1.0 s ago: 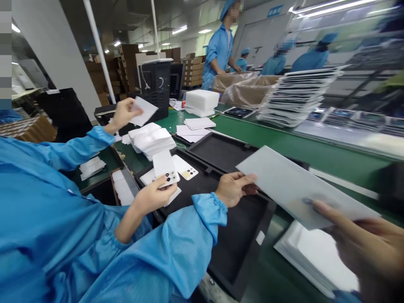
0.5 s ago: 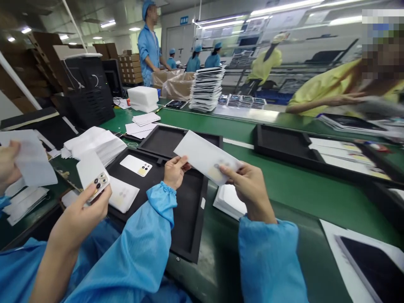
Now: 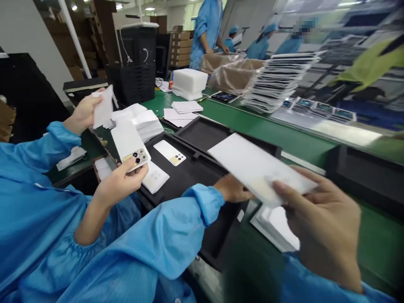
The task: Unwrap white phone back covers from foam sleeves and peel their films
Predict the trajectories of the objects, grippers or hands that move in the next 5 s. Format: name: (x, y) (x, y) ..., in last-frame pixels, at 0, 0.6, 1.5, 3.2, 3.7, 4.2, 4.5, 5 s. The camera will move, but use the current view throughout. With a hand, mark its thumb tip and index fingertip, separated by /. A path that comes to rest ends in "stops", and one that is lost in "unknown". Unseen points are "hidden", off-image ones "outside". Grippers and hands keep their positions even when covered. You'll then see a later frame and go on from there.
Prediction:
phone back cover in foam sleeve: (259, 170) (158, 179) (151, 180) (148, 174) (148, 168) stops
right hand: (269, 179)/(285, 169) (161, 177)/(169, 171) (150, 182)/(159, 174) (150, 174)/(158, 167) (173, 162)/(181, 159) (174, 162)/(183, 154) (174, 164)/(182, 152) (172, 162)/(181, 156)

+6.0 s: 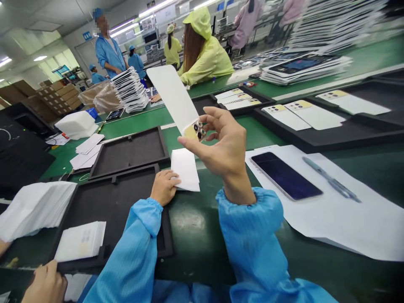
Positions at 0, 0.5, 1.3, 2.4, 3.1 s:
white phone back cover: (176, 103) (161, 119) (153, 135) (152, 136) (143, 153)
white foam sleeve: (184, 167) (159, 162) (141, 157) (159, 173) (110, 172)
left hand: (176, 185)/(182, 184) (151, 170)/(153, 168) (133, 167)/(134, 168) (147, 181)/(152, 179) (112, 167)/(117, 169)
right hand: (179, 140)/(200, 109) (167, 148)/(184, 121) (164, 154)/(161, 146) (166, 166)/(168, 137) (155, 171)/(159, 143)

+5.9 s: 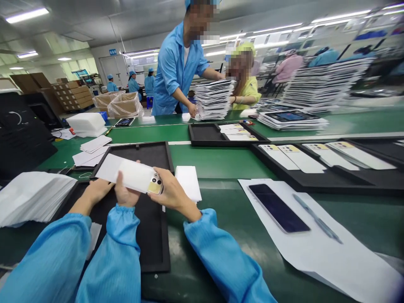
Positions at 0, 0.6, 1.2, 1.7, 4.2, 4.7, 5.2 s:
stack of white foam sleeves: (188, 183) (188, 183) (188, 183) (188, 183) (181, 189) (184, 182) (184, 181)
left hand: (117, 169)/(132, 163) (113, 175)/(125, 166) (120, 175)/(131, 167) (115, 177)/(129, 167) (165, 177)/(165, 174) (176, 184)/(173, 176) (175, 183)/(174, 177)
right hand: (152, 192)/(151, 168) (142, 200)/(147, 174) (141, 198)/(148, 175) (146, 193)/(151, 173) unknown

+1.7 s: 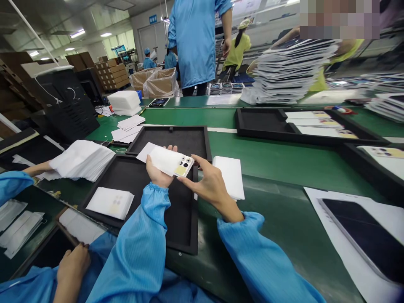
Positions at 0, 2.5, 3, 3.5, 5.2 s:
stack of white foam sleeves: (229, 177) (220, 179) (223, 173) (224, 171) (233, 204)
black tray of white back covers: (384, 168) (384, 168) (384, 168) (384, 168) outside
left hand: (149, 154)/(164, 146) (204, 163)/(202, 160) (214, 173)/(211, 164) (213, 171)/(212, 165) (226, 195)/(222, 175)

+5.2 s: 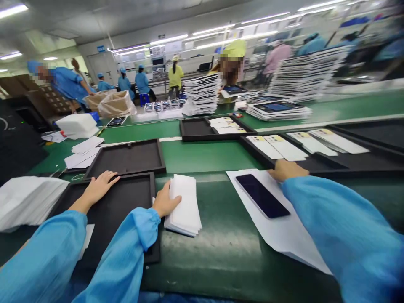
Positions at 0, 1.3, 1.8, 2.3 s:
empty black tray: (126, 157) (159, 138) (168, 145) (163, 150)
black tray of white back covers: (303, 149) (310, 141) (310, 141) (318, 140)
left hand: (179, 197)/(174, 181) (125, 171)/(130, 169) (138, 174)/(136, 174) (135, 174)/(134, 174)
right hand: (271, 170)/(270, 171) (216, 152)/(216, 149) (257, 150)/(260, 144) (276, 157)/(284, 156)

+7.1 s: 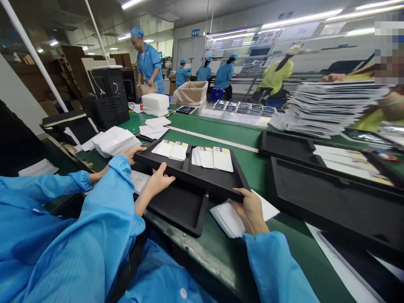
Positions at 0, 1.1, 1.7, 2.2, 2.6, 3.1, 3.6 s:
black tray of white back covers: (191, 162) (206, 147) (213, 139) (223, 140) (209, 137) (215, 135) (215, 135)
left hand: (160, 166)/(163, 169) (169, 143)/(166, 137) (210, 163)/(209, 160) (226, 169)/(226, 169) (212, 143)/(208, 142) unknown
right hand: (233, 187)/(243, 188) (238, 160)/(235, 162) (259, 180)/(267, 178) (271, 202)/(273, 195) (274, 207)/(279, 198) (272, 210)/(298, 194) (271, 211)/(303, 196)

